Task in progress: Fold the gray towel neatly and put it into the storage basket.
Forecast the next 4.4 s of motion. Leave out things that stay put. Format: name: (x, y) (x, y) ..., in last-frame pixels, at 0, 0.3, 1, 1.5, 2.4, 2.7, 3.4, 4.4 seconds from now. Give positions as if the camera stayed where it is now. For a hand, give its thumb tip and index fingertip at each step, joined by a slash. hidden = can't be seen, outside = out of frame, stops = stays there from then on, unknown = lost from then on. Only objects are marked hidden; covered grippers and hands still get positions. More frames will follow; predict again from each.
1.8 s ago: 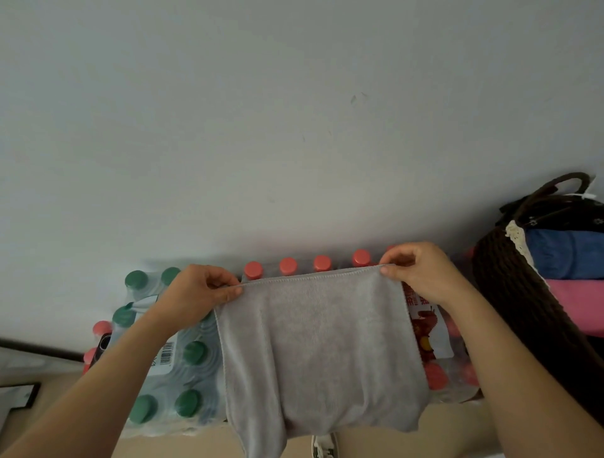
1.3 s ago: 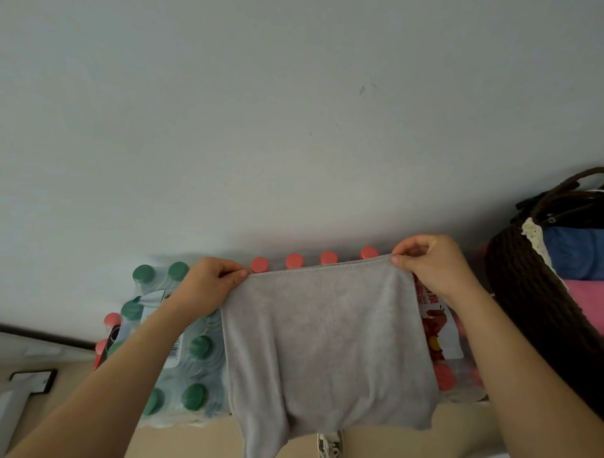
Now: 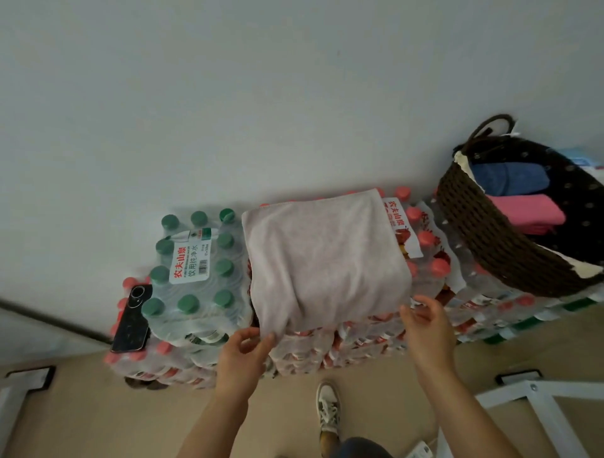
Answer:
gray towel: (327, 263) (327, 263) (332, 280) (333, 265) (330, 266) (330, 263) (323, 243) (330, 233)
left hand: (275, 335)/(267, 335) (274, 337)/(275, 344) (256, 353)/(254, 350) (248, 275)/(257, 271) (269, 226)/(261, 222) (270, 228)/(260, 227) (264, 181)/(257, 186) (264, 262)/(270, 252)
right hand: (402, 302)/(411, 296) (400, 298)/(407, 294) (433, 293)/(437, 300) (419, 240)/(415, 239) (340, 208)/(335, 203) (341, 197)/(343, 202) (359, 172)/(374, 183) (403, 239)/(399, 233)

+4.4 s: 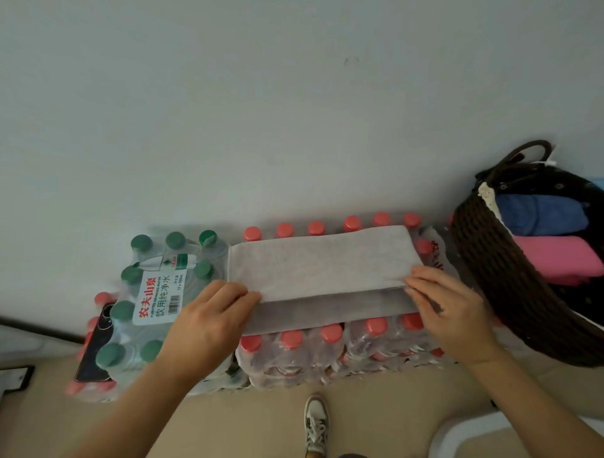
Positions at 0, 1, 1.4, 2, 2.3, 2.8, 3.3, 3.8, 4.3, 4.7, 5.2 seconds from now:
gray towel: (326, 274) (324, 278) (324, 280) (327, 287) (327, 285) (326, 279) (296, 277) (265, 268) (279, 274) (272, 327) (289, 314)
left hand: (245, 308)/(252, 295) (248, 328)/(254, 323) (249, 334)/(259, 325) (246, 254)/(244, 253) (246, 251)/(242, 247) (249, 255)/(238, 238) (236, 271)/(226, 271) (188, 245)/(174, 229) (239, 252)/(257, 195) (255, 305)/(253, 314) (282, 268)/(281, 260)
right hand: (412, 287)/(407, 277) (409, 303)/(405, 297) (411, 308)/(409, 307) (395, 238)/(393, 234) (393, 235)/(393, 228) (393, 240)/(392, 231) (287, 286)/(295, 249) (220, 282)/(248, 248) (271, 284)/(264, 272) (304, 298)/(301, 293) (321, 278)/(323, 274)

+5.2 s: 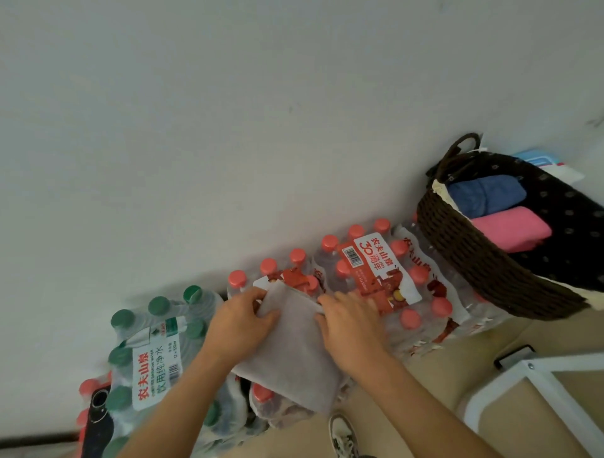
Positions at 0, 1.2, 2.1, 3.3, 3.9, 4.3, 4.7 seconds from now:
gray towel: (294, 349) (302, 352) (289, 318) (286, 313) (285, 329) (285, 332) (282, 326)
left hand: (276, 305)/(272, 298) (283, 318)/(271, 302) (272, 397)/(275, 367) (288, 368)/(282, 339) (265, 370)/(263, 359) (263, 364)/(266, 345) (251, 316)/(248, 337)
right hand: (316, 305)/(317, 300) (312, 310)/(305, 295) (331, 377)/(314, 351) (300, 377)/(297, 333) (311, 383)/(295, 347) (303, 339)/(299, 336) (294, 306)/(298, 295)

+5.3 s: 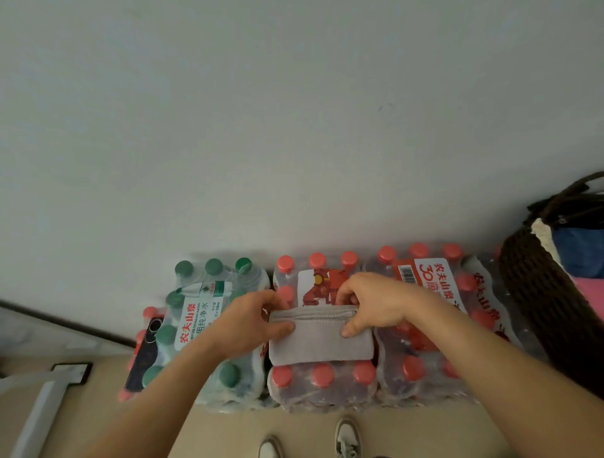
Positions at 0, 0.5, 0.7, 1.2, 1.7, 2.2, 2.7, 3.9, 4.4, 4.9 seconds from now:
gray towel: (321, 335) (318, 330) (315, 334) (308, 341) (305, 340) (391, 348) outside outside outside outside
left hand: (293, 322)/(293, 312) (300, 362)/(295, 344) (303, 332)/(299, 312) (298, 350)/(282, 321) (300, 354)/(293, 331) (392, 301)/(399, 322) outside outside/(584, 281) outside outside
right hand: (338, 332)/(333, 305) (331, 362)/(343, 347) (325, 340)/(329, 308) (316, 350)/(328, 309) (303, 389)/(317, 334) (420, 376)/(423, 333) outside outside outside outside

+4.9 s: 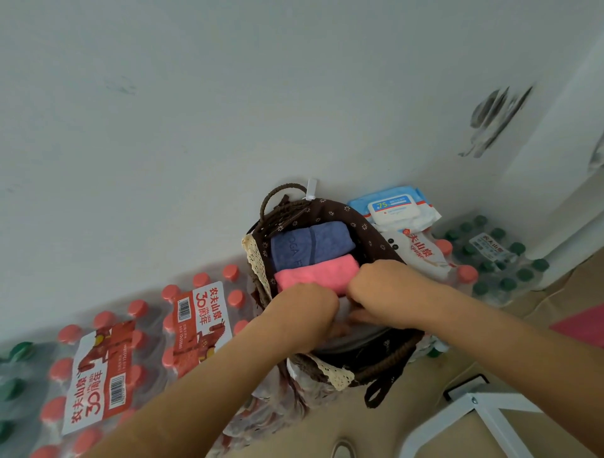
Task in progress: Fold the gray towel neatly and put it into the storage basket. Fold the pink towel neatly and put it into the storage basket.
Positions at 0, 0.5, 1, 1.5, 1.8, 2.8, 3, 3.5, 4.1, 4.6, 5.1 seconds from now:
gray towel: (351, 332) (349, 326) (345, 329) (343, 316) stops
pink towel: (582, 326) (582, 326) (582, 326) (582, 326) (582, 326) outside outside outside outside outside outside
left hand: (340, 323)/(320, 319) (339, 330)/(327, 291) (329, 306)/(314, 294) (322, 286)/(305, 305) (529, 285)/(548, 284) outside outside outside outside unknown
right hand: (345, 307)/(357, 294) (350, 308)/(358, 309) (349, 291)/(340, 284) (454, 355)/(431, 344) outside outside outside outside outside unknown

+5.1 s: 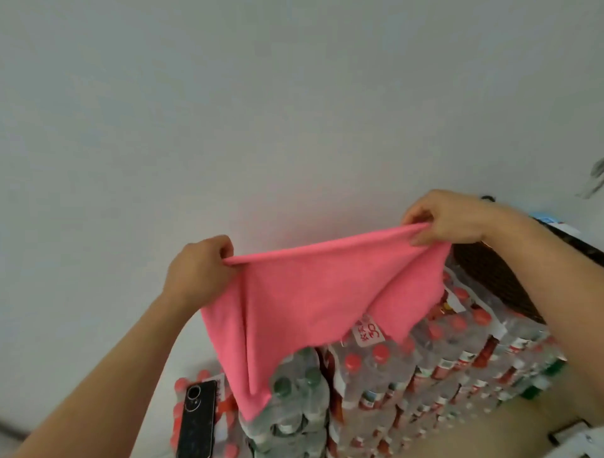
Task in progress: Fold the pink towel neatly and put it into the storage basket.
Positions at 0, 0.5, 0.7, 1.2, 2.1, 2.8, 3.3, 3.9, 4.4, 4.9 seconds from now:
pink towel: (316, 291) (329, 299) (339, 312) (349, 314) (348, 316) (386, 317) (396, 312) (372, 311) (363, 315) (340, 335)
left hand: (230, 262)/(225, 264) (286, 354)/(284, 350) (307, 368)/(282, 368) (361, 328)/(360, 327) (422, 373)/(425, 358) (420, 256)/(427, 254) (435, 248)/(433, 247) (324, 342)/(329, 331) (256, 380)/(250, 390) (249, 415)/(248, 410)
right hand: (413, 243)/(401, 239) (427, 313)/(414, 306) (428, 330)/(423, 328) (434, 302)/(438, 292) (464, 320)/(466, 308) (486, 339)/(486, 333) (516, 331)/(517, 327) (414, 317)/(405, 309) (305, 355)/(298, 345) (239, 317)/(240, 314)

